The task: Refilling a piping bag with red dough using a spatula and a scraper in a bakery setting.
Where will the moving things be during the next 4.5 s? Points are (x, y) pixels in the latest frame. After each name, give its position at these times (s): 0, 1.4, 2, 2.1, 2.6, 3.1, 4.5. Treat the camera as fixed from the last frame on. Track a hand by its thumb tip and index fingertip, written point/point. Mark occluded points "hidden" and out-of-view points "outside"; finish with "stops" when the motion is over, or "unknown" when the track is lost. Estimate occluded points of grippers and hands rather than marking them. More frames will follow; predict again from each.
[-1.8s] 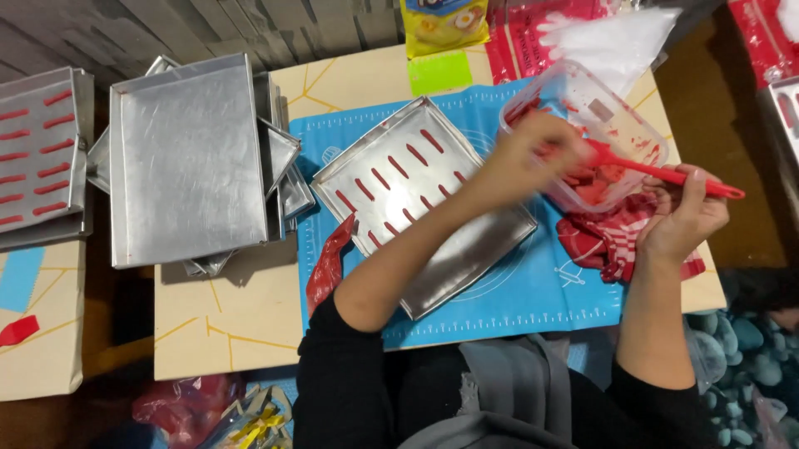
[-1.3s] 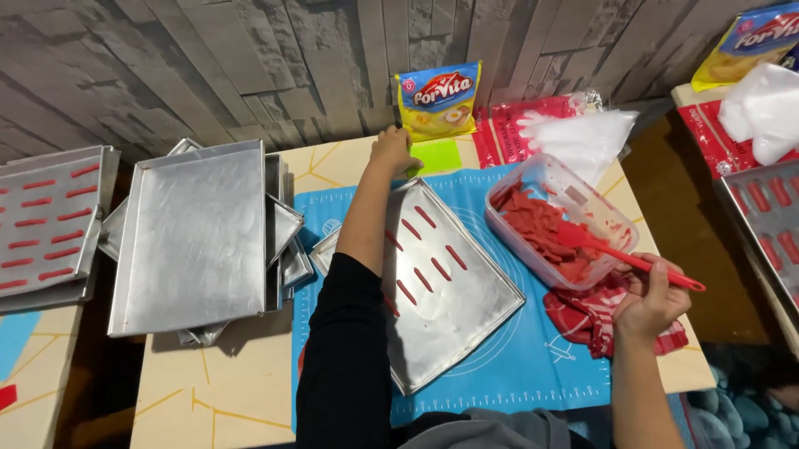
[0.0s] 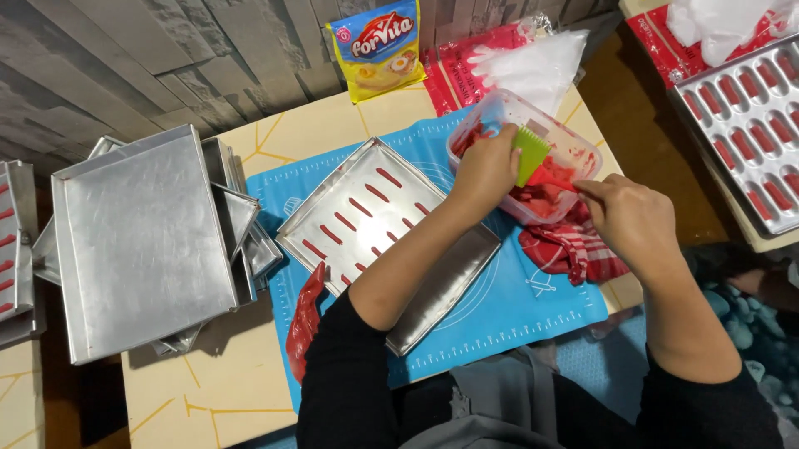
green serrated scraper: (529, 155) (528, 143) (548, 137) (551, 141) (528, 135) (501, 124) (534, 144)
left hand: (515, 150)/(511, 132) (518, 144)/(521, 128) (533, 145)/(532, 131) (535, 155)/(537, 136) (515, 149)/(517, 129) (486, 135)/(484, 118) (524, 165)/(534, 151)
right hand: (589, 198)/(584, 187) (591, 210)/(586, 197) (601, 195)/(596, 182) (593, 196)/(589, 183) (602, 199)/(597, 186) (609, 195)/(602, 185) (583, 199)/(578, 189)

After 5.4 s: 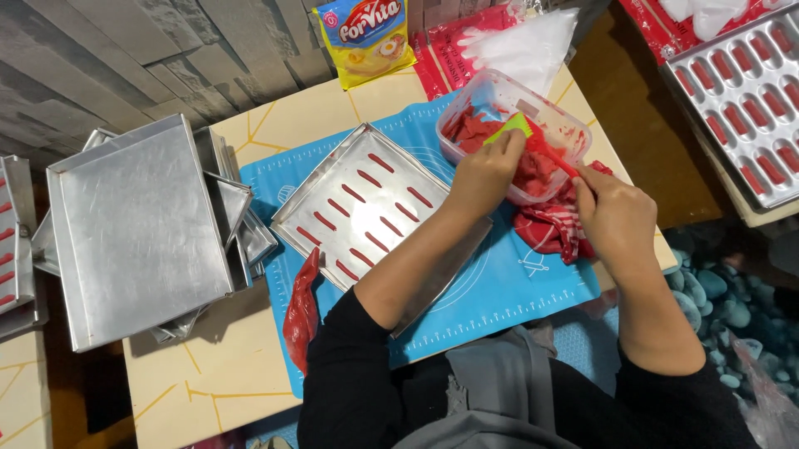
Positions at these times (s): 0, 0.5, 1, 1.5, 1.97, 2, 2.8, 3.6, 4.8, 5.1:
red silicone spatula: (566, 167) (576, 152) (577, 156) (587, 161) (583, 173) (582, 175) (630, 155) (399, 254) (392, 238) (387, 244)
green serrated scraper: (513, 128) (540, 148) (530, 137) (491, 106) (490, 105) (489, 106) (474, 105) stops
left hand: (512, 153)/(512, 134) (531, 179)/(534, 156) (524, 169)/(527, 147) (479, 118)/(480, 100) (483, 82)/(490, 68) (483, 81)/(490, 68) (356, 207)/(347, 181) (353, 320)/(346, 312) (364, 316)/(349, 307) (365, 317)/(349, 307)
right hand: (582, 182)/(585, 169) (593, 173)/(593, 162) (595, 179)/(597, 166) (609, 188)/(609, 175) (613, 201)/(612, 187) (613, 203)/(612, 189) (693, 158)/(675, 152) (406, 255)/(408, 251) (398, 236)/(397, 231) (389, 244)/(391, 238)

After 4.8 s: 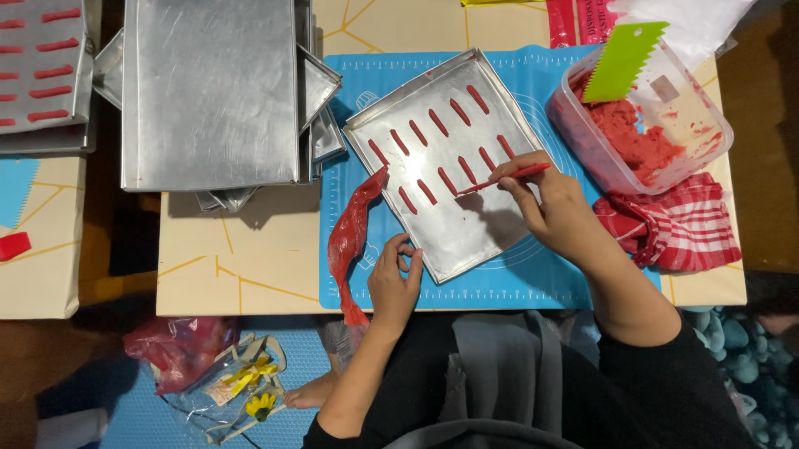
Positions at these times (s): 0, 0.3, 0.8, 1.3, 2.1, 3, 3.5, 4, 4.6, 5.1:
red silicone spatula: (499, 180) (488, 184) (514, 175) (502, 175) (671, 137) (567, 158) (537, 163) (577, 148) (556, 153) (742, 124)
left hand: (419, 251)/(406, 236) (419, 251)/(407, 237) (420, 252)/(408, 238) (421, 252)/(412, 239) (422, 256)/(419, 243) stops
right hand: (507, 179)/(508, 174) (491, 185)/(495, 179) (514, 178)/(518, 172) (501, 176)/(507, 171) (685, 151)/(698, 143) (580, 153)/(569, 156) (541, 164)/(549, 156) (579, 146)/(584, 140) (554, 153)/(564, 145) (797, 134)/outside

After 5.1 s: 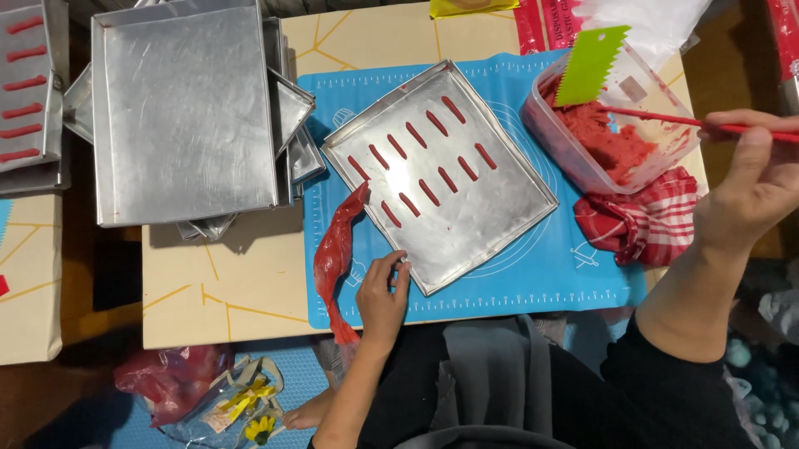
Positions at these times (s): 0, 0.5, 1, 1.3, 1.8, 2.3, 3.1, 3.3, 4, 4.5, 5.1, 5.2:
red silicone spatula: (699, 122) (664, 166) (681, 153) (678, 160) (731, 131) (702, 165) (682, 100) (681, 103) (675, 97) (669, 92) (480, 127) (448, 136)
right hand: (750, 129)/(752, 123) (669, 183)/(672, 174) (688, 166)/(691, 155) (702, 165)/(701, 153) (793, 121)/outside (711, 171)/(724, 160) (695, 91)/(704, 93) (686, 94)/(697, 95) (685, 88)/(693, 88) (683, 86)/(692, 86) (480, 130)/(495, 116) (450, 134)/(462, 123)

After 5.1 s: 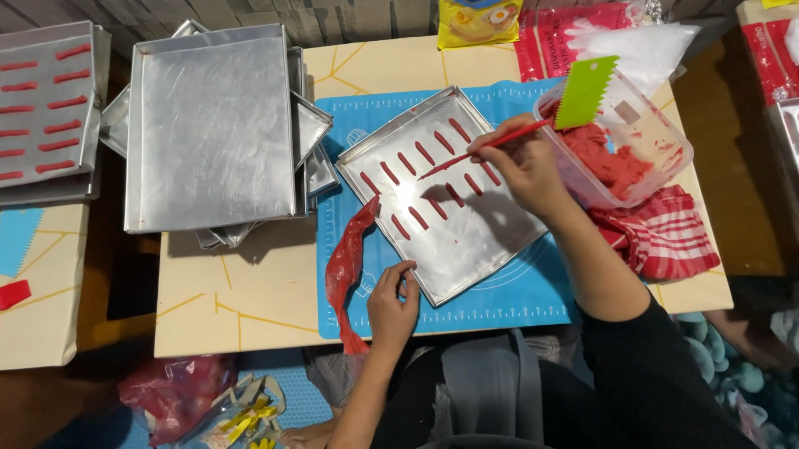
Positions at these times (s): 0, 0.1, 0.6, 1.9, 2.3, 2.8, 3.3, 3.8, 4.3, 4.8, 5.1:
red silicone spatula: (484, 147) (455, 155) (416, 165) (434, 153) (469, 128) (453, 140) (486, 119) (474, 130) (505, 112) (676, 137) (663, 169)
piping bag of red dough: (345, 266) (345, 266) (345, 266) (345, 266) (345, 266) (345, 266) (345, 266) (345, 266) (345, 266) (345, 266) (348, 243)
left hand: (409, 280)/(414, 266) (409, 280)/(414, 265) (409, 279)/(414, 265) (408, 278)/(413, 266) (407, 278)/(413, 265) (407, 278)/(413, 265) (407, 278)/(411, 265) (406, 279)/(412, 266) (406, 279)/(410, 265) (398, 274)/(389, 252) (362, 245)/(329, 217)
right hand: (484, 150)/(497, 137) (457, 154)/(467, 144) (413, 164)/(421, 152) (434, 151)/(441, 138) (469, 124)/(479, 115) (451, 137)/(461, 128) (484, 117)/(496, 105) (473, 127)/(484, 118) (504, 110)/(512, 98) (692, 133)/(703, 128) (684, 177)/(694, 168)

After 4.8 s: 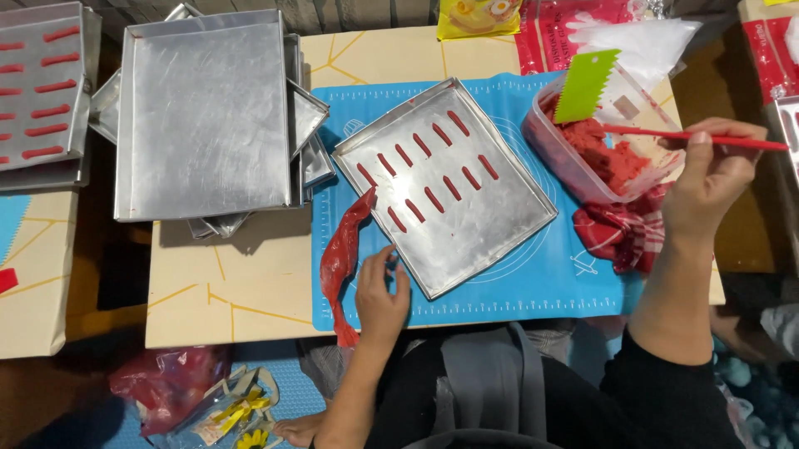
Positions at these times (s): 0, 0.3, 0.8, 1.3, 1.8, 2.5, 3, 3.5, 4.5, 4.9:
red silicone spatula: (687, 136) (670, 168) (662, 187) (662, 187) (662, 187) (585, 211) (513, 214) (696, 164) (655, 190) (655, 190)
piping bag of red dough: (340, 257) (350, 235) (351, 254) (376, 258) (380, 252) (383, 253) (381, 254) (382, 249) (468, 221) (462, 215)
square metal tray with piped dough strips: (442, 187) (442, 187) (442, 187) (456, 181) (450, 156) stops
left hand: (400, 268)/(391, 245) (365, 238)/(332, 209) (353, 230)/(341, 212) (365, 220)/(362, 209) (359, 212)/(367, 200) (362, 215)/(369, 200) (361, 215)/(370, 202) (358, 212)/(367, 197) (450, 193)/(421, 175) (463, 193)/(424, 175)
right hand: (703, 132)/(714, 128) (692, 177)/(701, 169) (713, 202)/(781, 200) (481, 268)/(485, 256) (547, 222)/(561, 216) (612, 212)/(625, 216) (519, 219)/(526, 220) (717, 176)/(730, 175) (520, 239)/(526, 230) (531, 240)/(538, 238)

